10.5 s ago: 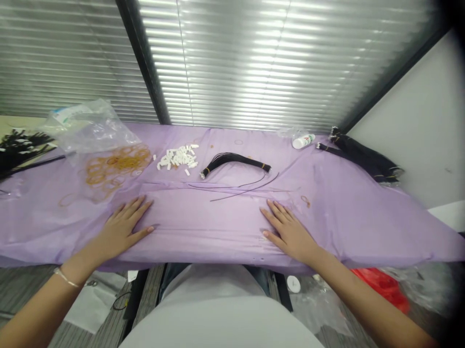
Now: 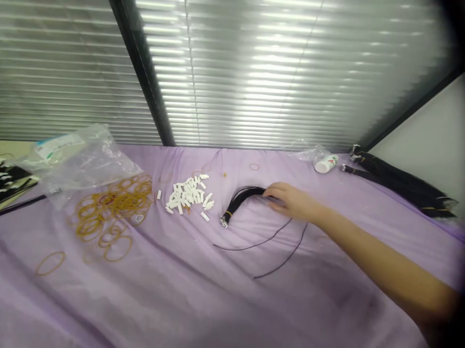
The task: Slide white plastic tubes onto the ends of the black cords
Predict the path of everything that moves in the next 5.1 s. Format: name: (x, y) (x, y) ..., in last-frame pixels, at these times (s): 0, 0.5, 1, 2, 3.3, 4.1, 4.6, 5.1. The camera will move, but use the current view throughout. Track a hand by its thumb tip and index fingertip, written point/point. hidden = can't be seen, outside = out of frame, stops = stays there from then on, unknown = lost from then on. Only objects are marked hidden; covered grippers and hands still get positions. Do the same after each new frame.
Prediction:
yellow rubber band: (229, 213) (229, 213) (229, 213) hidden (225, 207) (227, 213) (222, 213) (218, 206)
right hand: (273, 204)/(267, 200) (270, 223)/(264, 219) (259, 215)/(251, 205) (241, 205)/(238, 193) (241, 204)/(238, 192) (242, 204)/(235, 197) (239, 206)/(233, 198) (239, 201)/(236, 193)

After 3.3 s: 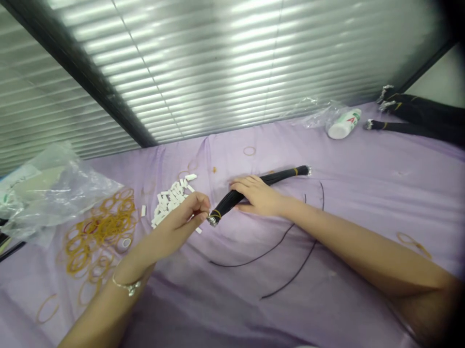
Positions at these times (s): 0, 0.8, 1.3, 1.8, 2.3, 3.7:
yellow rubber band: (217, 214) (221, 219) (215, 221) (209, 213) (210, 222) (210, 235)
left hand: (207, 211)/(208, 213) (204, 253)/(204, 263) (188, 251)/(193, 244) (178, 227)/(194, 213) (139, 207)/(114, 187) (205, 235)/(207, 240)
right hand: (236, 207)/(230, 191) (237, 205)/(228, 198) (233, 208)/(225, 200) (233, 203)/(228, 193) (234, 206)/(231, 197) (235, 207)/(228, 199)

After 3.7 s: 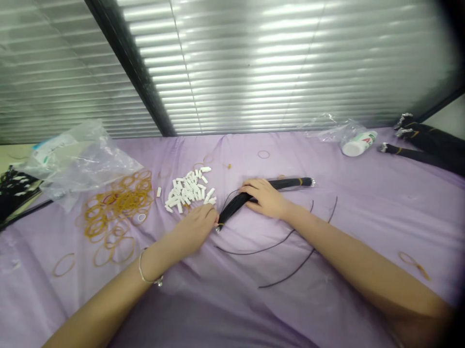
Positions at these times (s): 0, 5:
left hand: (215, 222)/(216, 227) (130, 274)/(133, 263)

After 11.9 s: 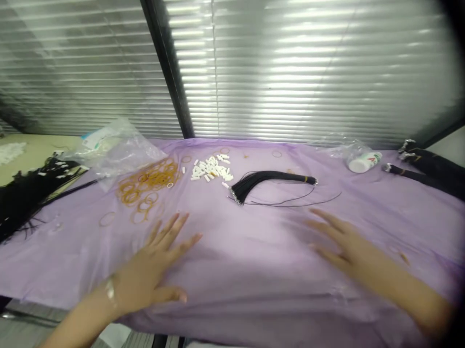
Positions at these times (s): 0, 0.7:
left hand: (183, 297)/(198, 238) (226, 218)/(225, 207)
right hand: (313, 248)/(302, 222) (268, 214)/(262, 206)

